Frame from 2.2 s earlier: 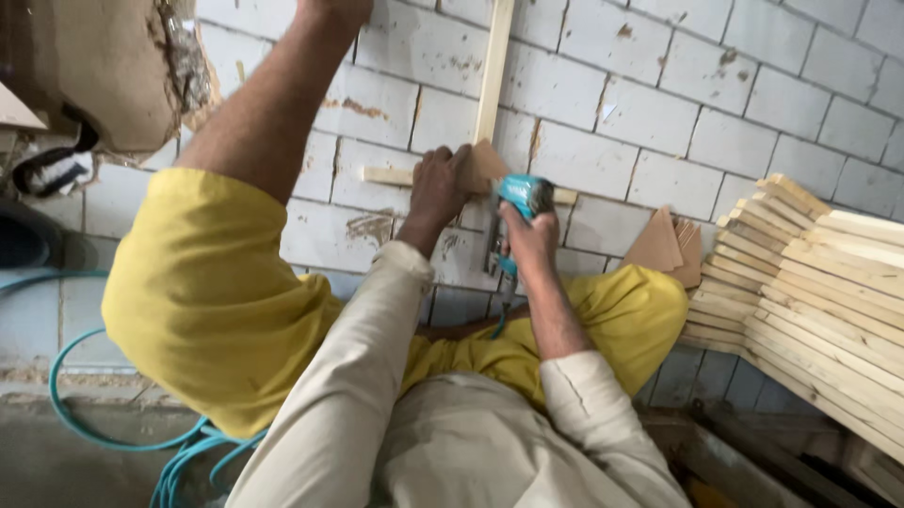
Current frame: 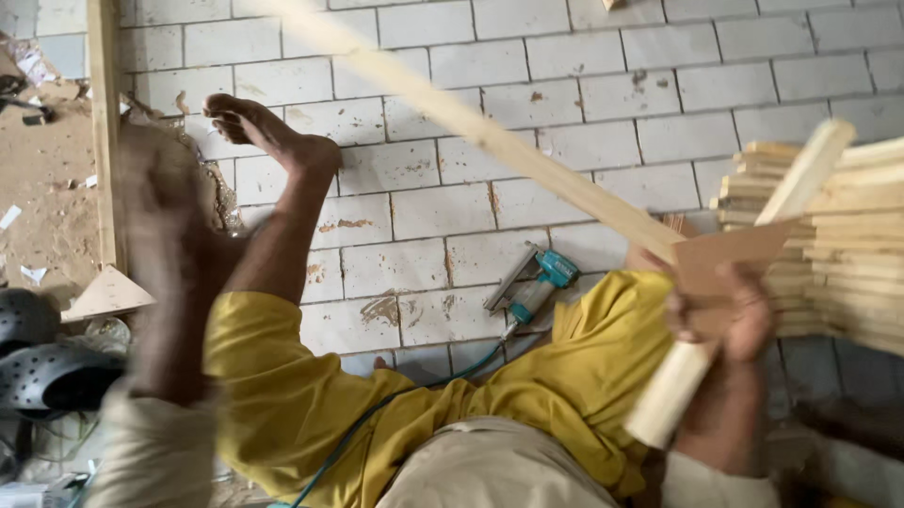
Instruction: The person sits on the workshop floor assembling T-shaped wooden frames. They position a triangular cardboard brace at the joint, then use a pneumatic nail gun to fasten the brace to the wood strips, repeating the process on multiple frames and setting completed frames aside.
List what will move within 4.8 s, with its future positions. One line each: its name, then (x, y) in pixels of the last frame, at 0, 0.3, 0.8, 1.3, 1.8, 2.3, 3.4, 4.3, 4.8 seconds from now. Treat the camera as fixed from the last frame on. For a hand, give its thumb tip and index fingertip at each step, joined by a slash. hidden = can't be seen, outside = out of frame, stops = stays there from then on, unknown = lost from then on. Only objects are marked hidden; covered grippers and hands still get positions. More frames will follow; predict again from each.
T-shaped wooden frame: (487, 137) (436, 251) (405, 124) (406, 107) (390, 138) (395, 128) (391, 150) (363, 125) (363, 125)
triangular cardboard brace: (723, 268) (756, 221) hidden hidden hidden hidden hidden hidden hidden
triangular cardboard brace: hidden hidden hidden hidden hidden (669, 234) (421, 262) (430, 255) (431, 254)
left hand: (198, 171)/(212, 123) (233, 108)/(237, 144) (326, 253)/(297, 269) (423, 182)/(398, 181) (399, 304)/(382, 270) (410, 278)/(384, 254) (403, 288)/(395, 260) (400, 276)/(402, 265) (402, 274)/(406, 270)
right hand: (736, 261)/(681, 243) (820, 219)/(751, 211) (631, 252)/(666, 221) (629, 263)/(668, 231) (641, 267)/(676, 243) (641, 258)/(671, 225) (434, 277)/(426, 248) (466, 267)/(458, 261) (463, 269)/(459, 264)

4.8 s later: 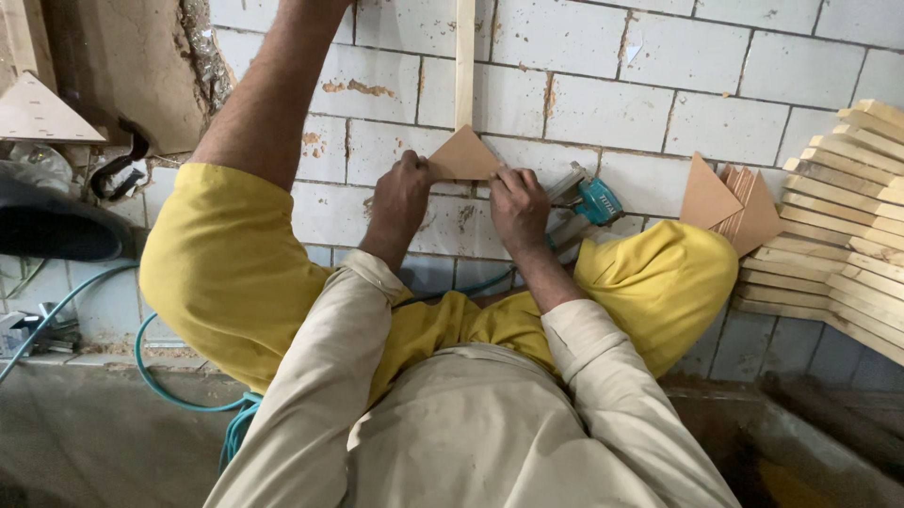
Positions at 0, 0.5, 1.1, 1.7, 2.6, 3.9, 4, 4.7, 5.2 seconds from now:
teal pneumatic nail gun: (583, 206) (583, 206) (579, 191) (530, 182) (501, 179) (524, 149) (528, 150) (538, 179) (584, 202)
T-shaped wooden frame: (465, 59) (465, 59) (465, 59) (465, 59) (465, 59) (465, 59) (465, 59) outside hidden
triangular cardboard brace: (463, 158) (469, 157) (484, 137) (483, 134) (495, 130) (490, 127) (488, 130) (494, 132) (387, 142)
left hand: (423, 173)/(427, 169) (430, 179)/(427, 179) (446, 162)/(445, 159) (449, 163)/(446, 163) (454, 155)/(448, 136) (468, 132)/(464, 126) (467, 135)/(463, 130) (467, 146)/(461, 133) (370, 151)/(370, 132)
right hand: (497, 186)/(495, 178) (542, 209)/(602, 192) (568, 184)/(586, 174) (516, 173)/(536, 161) (489, 176)/(508, 164) (510, 138)/(527, 137) (510, 147)/(528, 147) (524, 177)/(533, 173) (585, 178)/(603, 182)

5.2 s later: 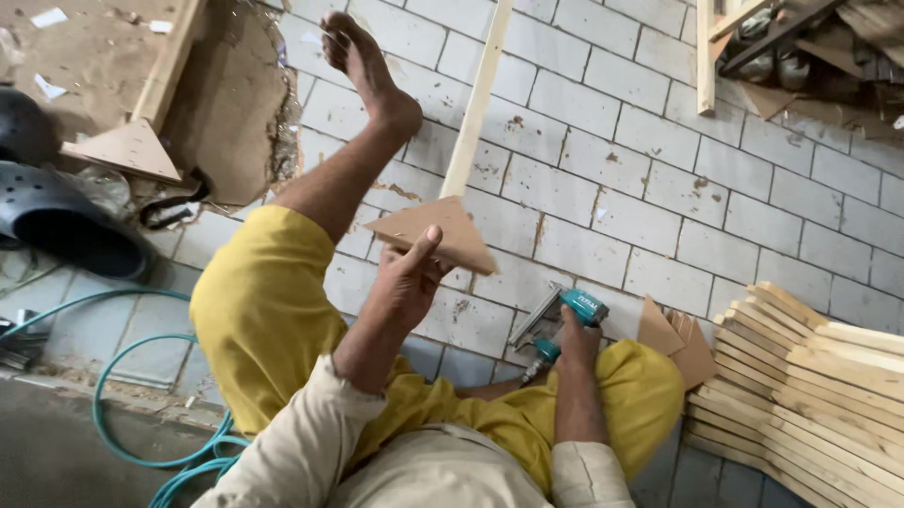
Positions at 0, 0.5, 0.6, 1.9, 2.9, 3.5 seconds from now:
T-shaped wooden frame: (482, 85) (278, 60) (225, 32) outside outside outside
triangular cardboard brace: (441, 233) (199, 254) (161, 248) (125, 132) (100, 152) (97, 156)
left hand: (429, 236)/(427, 224) (164, 260)/(183, 249) (126, 254)/(144, 243) (97, 119)/(98, 112) (175, 103)/(118, 84) (163, 99)/(134, 90)
right hand: (566, 302)/(579, 309) (637, 325)/(666, 322) (647, 334)/(668, 336) (639, 334)/(641, 348) (634, 331)/(630, 352) (633, 337)/(635, 360)

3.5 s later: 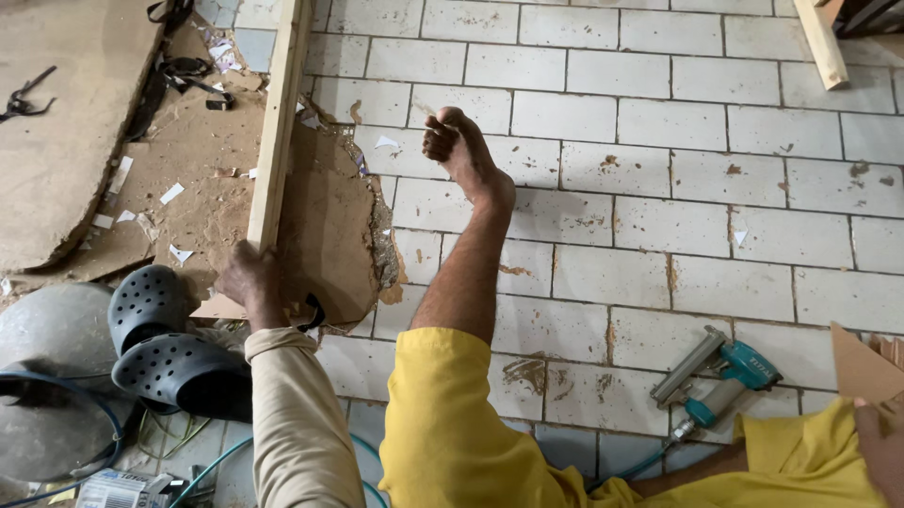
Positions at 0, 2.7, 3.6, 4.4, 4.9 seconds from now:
T-shaped wooden frame: (281, 106) hidden (347, 190) stops
triangular cardboard brace: (226, 303) hidden (248, 294) stops
T-shaped wooden frame: hidden outside outside (761, 160) (764, 189)
left hand: (276, 241)/(252, 241) (656, 267)/(618, 225) (648, 499)/(665, 425) (619, 297)/(619, 282) (613, 321)/(599, 294)

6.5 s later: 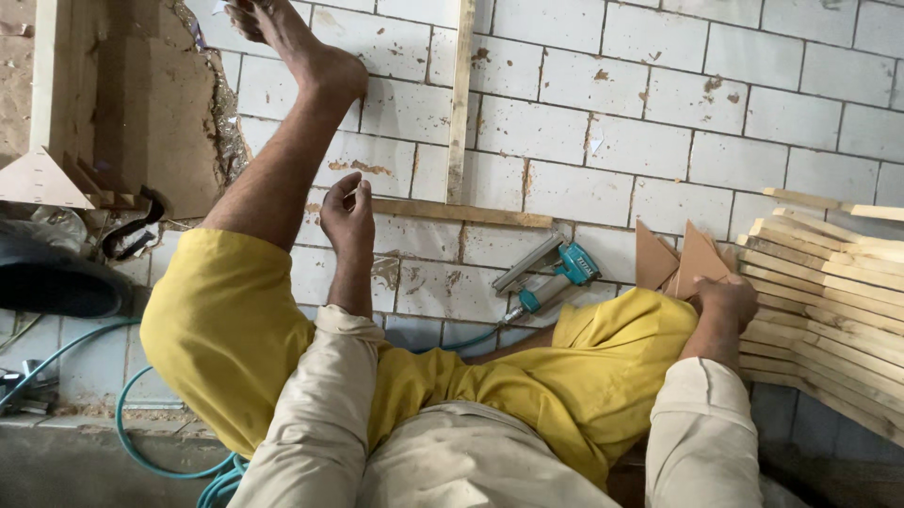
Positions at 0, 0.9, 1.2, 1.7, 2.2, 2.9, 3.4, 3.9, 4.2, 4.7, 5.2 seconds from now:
teal pneumatic nail gun: (549, 274) (549, 274) (549, 274) (549, 274) (549, 274) (555, 270) (546, 270) (505, 248) (512, 251) (513, 251) (488, 249)
triangular cardboard brace: (702, 262) (663, 231) (474, 211) (449, 197) (456, 202) (460, 206) (459, 204) (456, 203) (458, 202) (484, 203) (484, 202)
triangular cardboard brace: (705, 265) (688, 263) stops
left hand: (364, 183)/(359, 176) (416, 201)/(404, 181) (448, 223)/(452, 214) (421, 222)/(413, 191) (424, 215)/(425, 206) (421, 217)/(424, 218) (423, 217)/(425, 216) (422, 217)/(424, 213) (424, 215)/(424, 216) (449, 230)/(455, 225) (440, 222)/(442, 205)
right hand: (695, 278)/(722, 277) (692, 219)/(698, 213) (490, 215)/(501, 186) (487, 221)/(481, 209) (493, 224)/(487, 216) (529, 283)/(591, 280) (534, 260)/(549, 255) (492, 244)/(507, 236) (500, 242)/(509, 238) (502, 247)/(512, 242) (476, 246)/(491, 241)

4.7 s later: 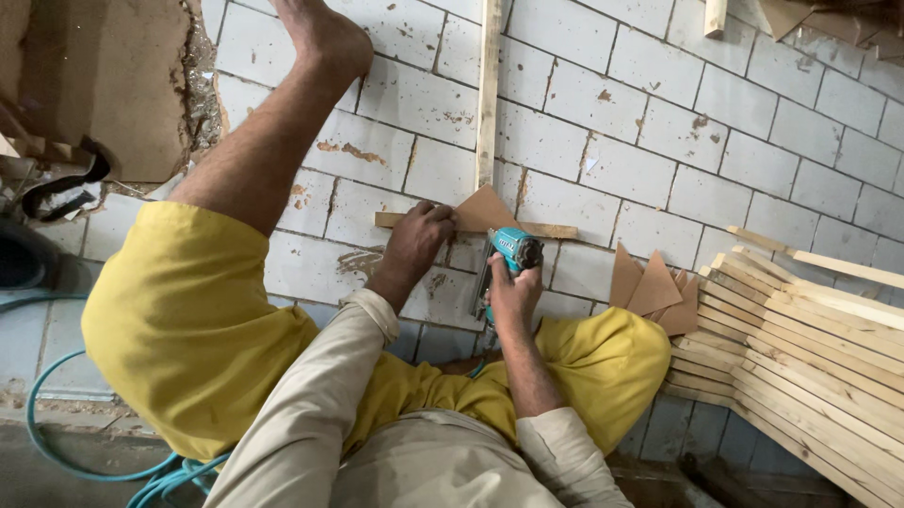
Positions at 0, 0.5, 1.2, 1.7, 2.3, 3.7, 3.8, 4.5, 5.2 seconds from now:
teal pneumatic nail gun: (506, 262) (479, 257) (539, 296) (561, 291) (561, 291) (487, 228) (487, 227) (487, 249) (524, 306)
T-shaped wooden frame: (489, 82) (489, 82) (489, 82) (483, 94) (470, 122) stops
triangular cardboard brace: (483, 210) (484, 209) (466, 224) (469, 224) (472, 226) (460, 215) (459, 215) (463, 211) (463, 223)
left hand: (443, 234)/(450, 229) (434, 224)/(439, 206) (452, 250)/(443, 200) (454, 247)/(452, 198) (451, 244)/(452, 197) (454, 240)/(449, 203) (456, 243)/(448, 204) (457, 228)/(446, 209) (438, 241)/(429, 194)
right hand: (497, 257)/(506, 253) (468, 253)/(482, 249) (560, 288)/(590, 297) (454, 158)/(483, 142) (496, 172)/(525, 159) (474, 224)/(497, 215) (475, 222)/(496, 214) (474, 248)/(496, 244) (529, 287)/(527, 284)

